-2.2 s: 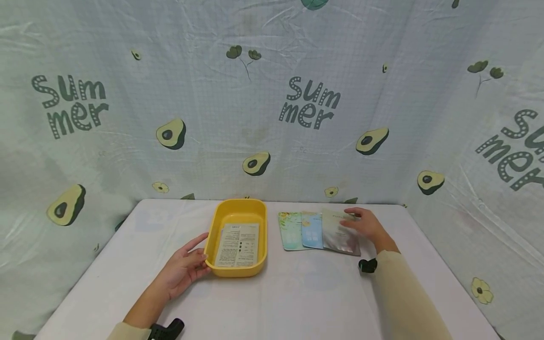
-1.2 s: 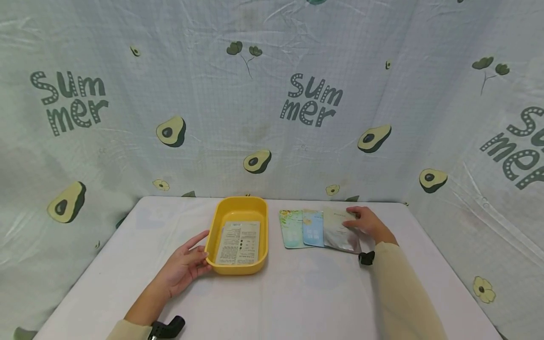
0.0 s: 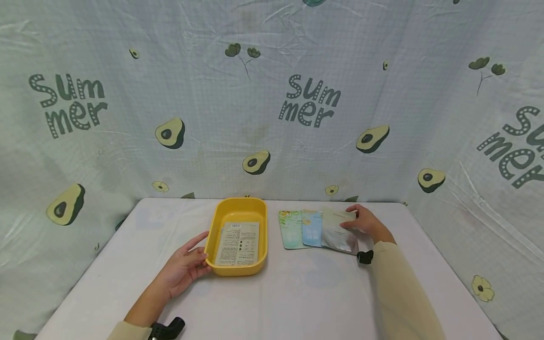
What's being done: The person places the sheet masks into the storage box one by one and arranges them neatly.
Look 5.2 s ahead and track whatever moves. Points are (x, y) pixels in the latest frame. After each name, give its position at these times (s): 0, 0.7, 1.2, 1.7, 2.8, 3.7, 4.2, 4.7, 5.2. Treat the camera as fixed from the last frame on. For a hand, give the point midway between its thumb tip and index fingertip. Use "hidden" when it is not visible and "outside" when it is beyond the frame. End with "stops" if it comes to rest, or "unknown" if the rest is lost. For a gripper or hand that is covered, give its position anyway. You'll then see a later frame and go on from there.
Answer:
silver sheet mask packet: (339, 232) (339, 232) (336, 234) (336, 237) (331, 241) (323, 247) (317, 249) (308, 250) (296, 246)
right hand: (340, 219) (341, 218) (339, 218) (338, 220) (336, 223) (329, 229) (324, 230) (314, 228) (303, 224)

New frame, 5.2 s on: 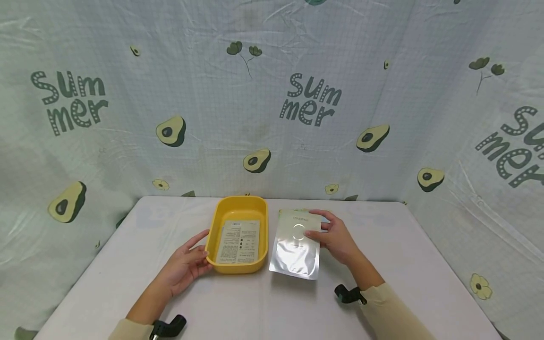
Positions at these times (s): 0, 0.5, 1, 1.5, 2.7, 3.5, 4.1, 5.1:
silver sheet mask packet: (297, 244) (283, 241) (273, 237) (260, 235) (240, 230) (238, 234) (238, 236) (239, 240)
right hand: (303, 222) (291, 217) (280, 215) (268, 213) (247, 206) (244, 213) (248, 215) (253, 213)

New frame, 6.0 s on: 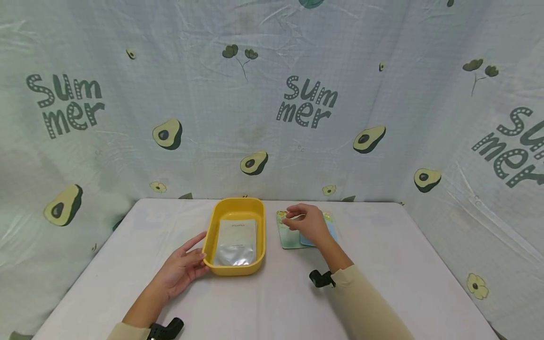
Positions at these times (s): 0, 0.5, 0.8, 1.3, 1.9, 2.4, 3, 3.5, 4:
light blue sheet mask packet: (327, 230) (327, 230) (327, 230) (327, 230) (327, 230) (327, 230) (327, 230) (316, 229) (316, 230)
right hand: (281, 216) (295, 214) (303, 214) (313, 214) (317, 213) (317, 212) (317, 213) stops

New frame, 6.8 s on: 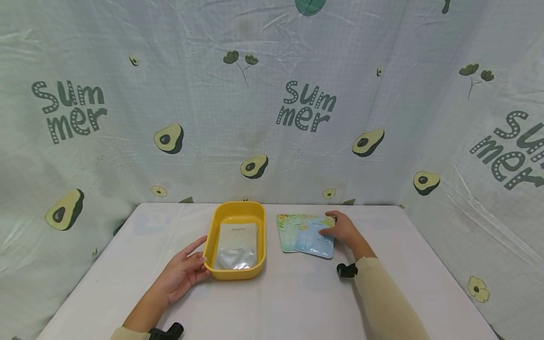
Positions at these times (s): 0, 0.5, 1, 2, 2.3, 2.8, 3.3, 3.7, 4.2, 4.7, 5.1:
light blue sheet mask packet: (315, 236) (316, 238) (316, 241) (311, 251) (307, 253) (296, 257) (283, 256) (272, 252) (261, 246) (252, 241) (245, 238)
right hand: (320, 223) (323, 226) (323, 228) (315, 236) (309, 237) (299, 239) (285, 236) (276, 233) (266, 226) (257, 221) (251, 218)

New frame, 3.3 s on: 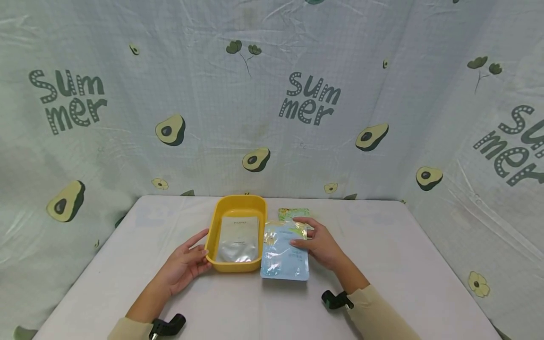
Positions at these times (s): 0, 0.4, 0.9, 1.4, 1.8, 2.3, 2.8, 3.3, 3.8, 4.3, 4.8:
light blue sheet mask packet: (286, 249) (275, 246) (264, 240) (255, 235) (248, 232) (243, 231) (239, 234) (238, 235) stops
right hand: (288, 230) (279, 226) (268, 220) (260, 215) (253, 212) (246, 211) (241, 214) (244, 216) (247, 218) (249, 219) (254, 217)

